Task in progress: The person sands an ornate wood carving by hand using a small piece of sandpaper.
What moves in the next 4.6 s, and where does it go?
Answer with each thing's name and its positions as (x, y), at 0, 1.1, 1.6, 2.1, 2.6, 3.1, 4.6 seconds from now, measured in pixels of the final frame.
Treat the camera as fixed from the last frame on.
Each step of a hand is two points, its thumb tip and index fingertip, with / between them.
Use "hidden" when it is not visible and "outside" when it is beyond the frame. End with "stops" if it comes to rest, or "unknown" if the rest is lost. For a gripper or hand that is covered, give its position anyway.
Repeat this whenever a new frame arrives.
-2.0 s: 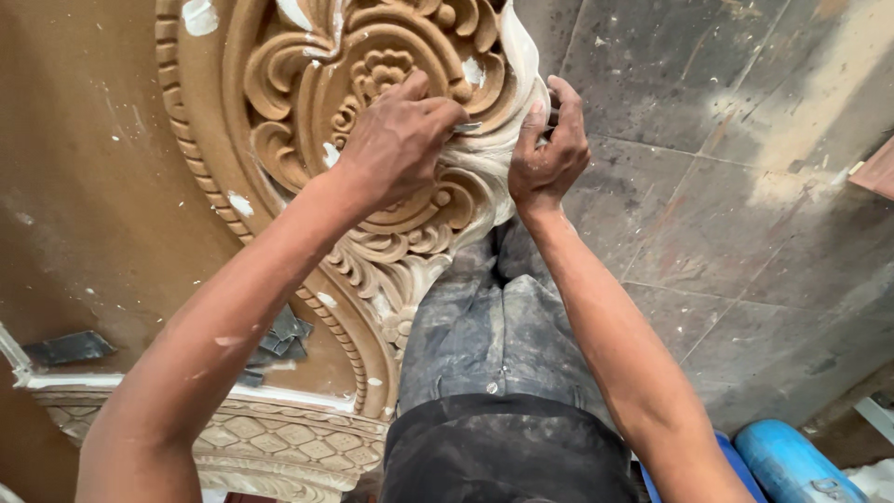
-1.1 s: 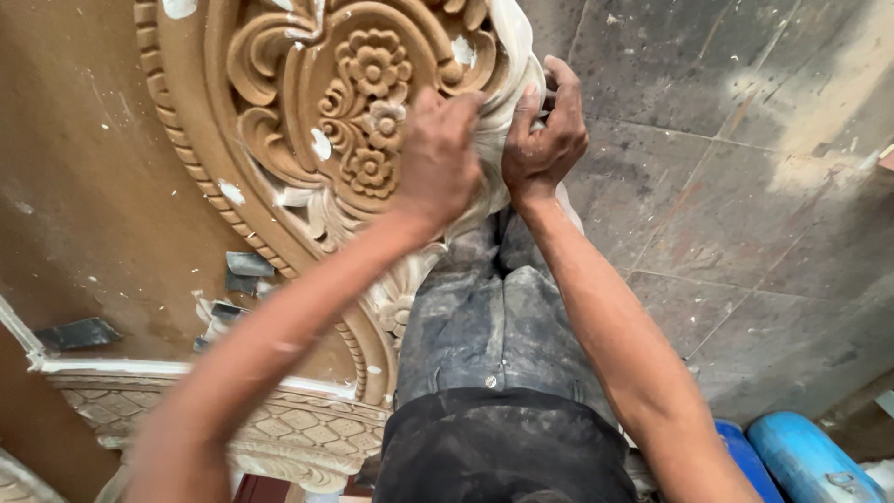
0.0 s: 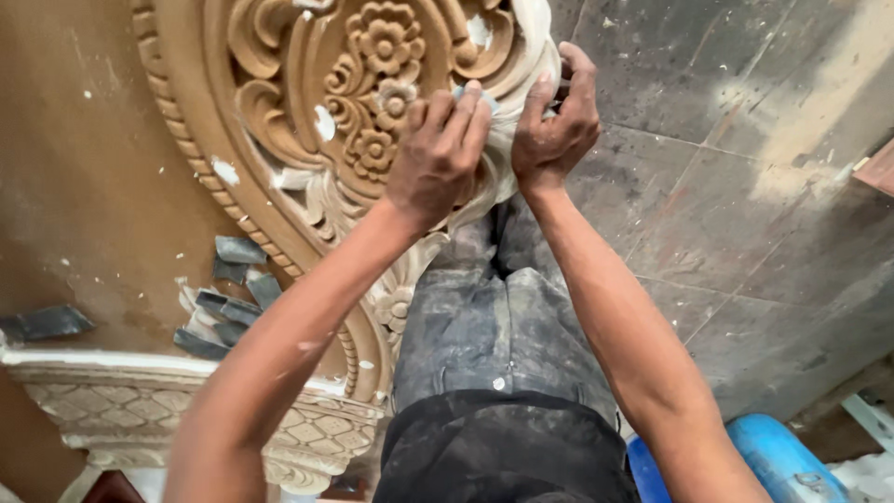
small grey piece of sandpaper: (478, 98) (514, 100) (536, 54) (524, 74) (469, 108) (477, 116) hidden
left hand: (470, 135)/(478, 100) (470, 105)/(504, 96) (521, 106)/(532, 61) (515, 117)/(517, 75) (446, 136)/(457, 120) (447, 126)/(468, 115) outside
right hand: (550, 72)/(565, 45) (556, 70)/(575, 43) (566, 69)/(586, 50) (587, 74)/(595, 54) (591, 78)/(599, 51) (588, 80)/(594, 52) (591, 76)/(601, 43)

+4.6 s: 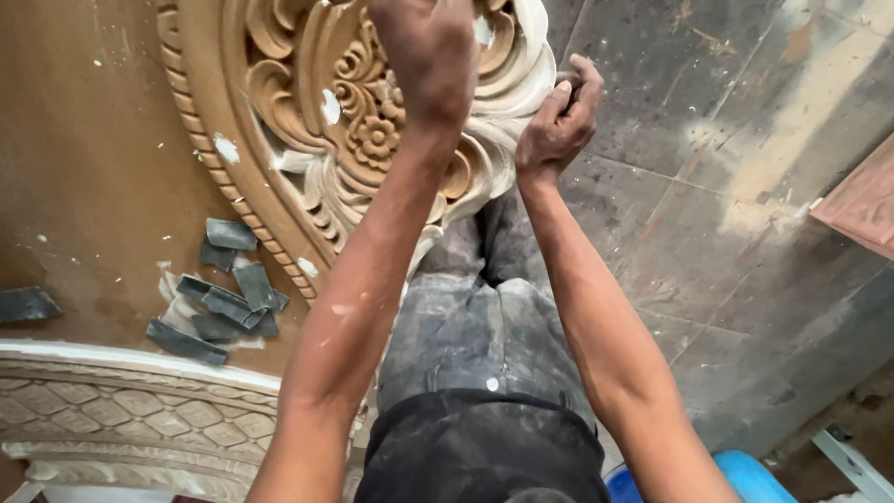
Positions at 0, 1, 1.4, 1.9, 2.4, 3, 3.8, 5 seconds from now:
small grey piece of sandpaper: hidden (465, 194) (491, 225) (511, 263) (521, 257) (506, 272) (435, 218) (503, 73)
left hand: outside (458, 204)/(462, 176) (469, 228)/(476, 218) (520, 254)/(519, 243) (509, 252)/(520, 242) (511, 249)/(513, 240) (412, 204)/(406, 184) (460, 136)/(466, 105)
right hand: (567, 84)/(576, 54) (498, 207)/(505, 164) (497, 237)/(496, 216) (529, 276)/(552, 261) (530, 283)/(548, 259) (527, 284)/(526, 261) (641, 149)/(641, 97) (508, 77)/(515, 65)

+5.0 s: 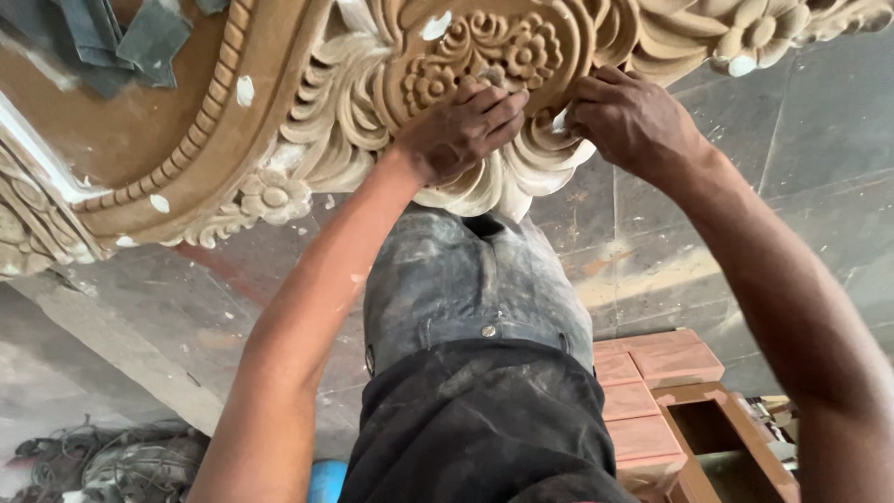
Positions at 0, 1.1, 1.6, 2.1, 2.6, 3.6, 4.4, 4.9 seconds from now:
small grey piece of sandpaper: (564, 123) hidden hidden hidden (634, 103) (634, 128) (590, 96) (612, 96)
left hand: (489, 134)/(517, 117) (496, 121)/(518, 110) (497, 122)/(515, 106) (492, 118)/(506, 94) (496, 116)/(512, 100) (503, 110)/(508, 105) (510, 89)/(517, 79) (505, 92)/(510, 76)
right hand: (567, 130)/(576, 126) (556, 154)/(560, 154) (531, 139)/(535, 138) (616, 138)/(602, 151) (636, 98)/(636, 108) (611, 105)/(615, 111) (594, 71)/(593, 84) (594, 71)/(596, 70)

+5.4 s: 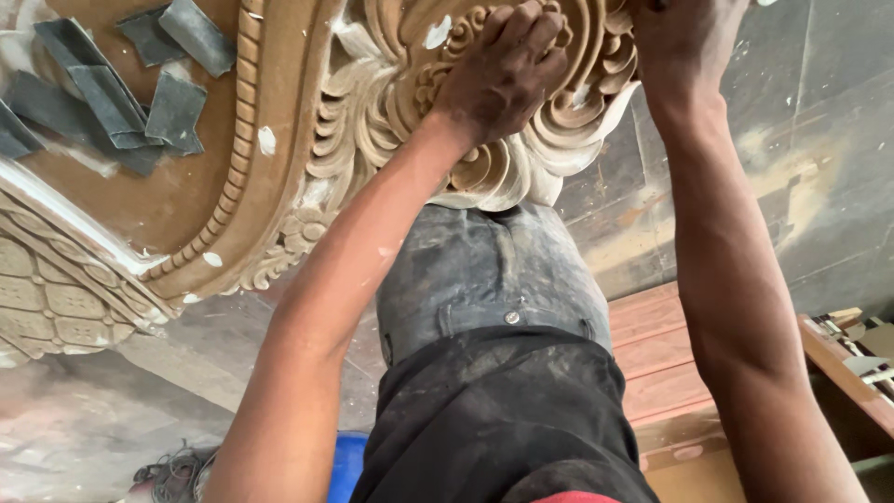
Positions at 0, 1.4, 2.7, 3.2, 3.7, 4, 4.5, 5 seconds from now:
small grey piece of sandpaper: hidden (560, 58) (203, 94) (176, 83) (182, 100) (187, 113) (237, 144) (342, 181)
left hand: (538, 76)/(551, 58) (501, 103)/(520, 65) (181, 103)/(170, 98) (201, 120)/(178, 90) (201, 135)/(188, 97) (176, 130)/(194, 84) (231, 143)/(244, 126) (340, 168)/(337, 145)
right hand: outside/(663, 5) (560, 55)/(553, 50) (236, 114)/(237, 105) (219, 140)/(236, 133) (230, 154)/(246, 152) (228, 160)/(216, 132) (230, 152)/(241, 125) (373, 159)/(355, 154)

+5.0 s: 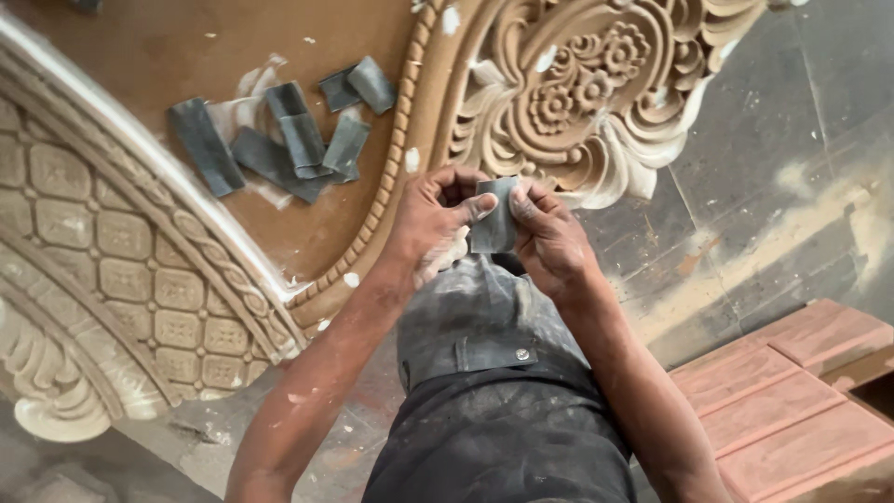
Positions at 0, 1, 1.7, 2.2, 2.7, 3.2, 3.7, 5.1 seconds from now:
small grey piece of sandpaper: (494, 214) (635, 152) (578, 83) (592, 47) (573, 57) (567, 59) (561, 60) (579, 61)
left hand: (494, 202)/(490, 184) (657, 154)/(646, 143) (570, 106)/(578, 87) (586, 65)/(588, 61) (556, 75)/(575, 56) (541, 45)/(552, 41) (550, 48)/(558, 52) (553, 69)/(585, 57)
right hand: (521, 190)/(504, 190) (652, 157)/(627, 162) (642, 94)/(664, 66) (601, 76)/(624, 64) (603, 65)/(620, 62) (602, 70)/(624, 65) stops

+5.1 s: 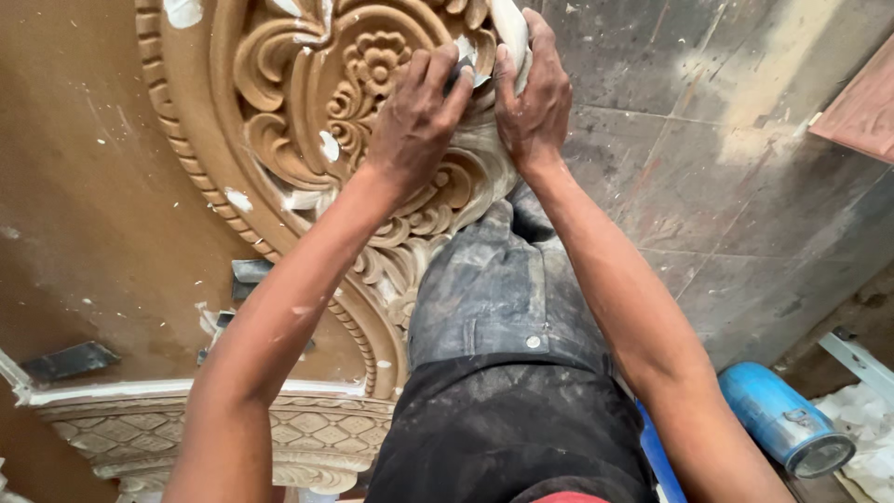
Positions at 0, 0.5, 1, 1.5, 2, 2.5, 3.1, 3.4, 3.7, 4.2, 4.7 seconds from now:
small grey piece of sandpaper: (462, 73) (481, 88) (479, 84) (493, 82) (499, 47) (485, 49) (491, 40) (496, 40) (498, 46) (499, 36) (499, 44)
left hand: (443, 102)/(464, 68) (456, 116)/(470, 89) (461, 121)/(470, 94) (480, 102)/(484, 79) (495, 84)/(497, 56) (472, 86)/(477, 50) (472, 83)/(476, 41) (482, 77)/(484, 41) (489, 86)/(495, 62) (490, 76)/(495, 39) (500, 81)/(500, 47)
right hand: (507, 45)/(531, 9) (501, 40)/(524, 1) (565, 21)/(563, 10) (560, 19)/(561, 10) (561, 17)/(562, 8) (544, 19)/(551, 20) (535, 15)/(546, 32) (531, 16)/(541, 33) (548, 26)/(553, 27) (551, 17)/(557, 18) (556, 21)/(561, 16)

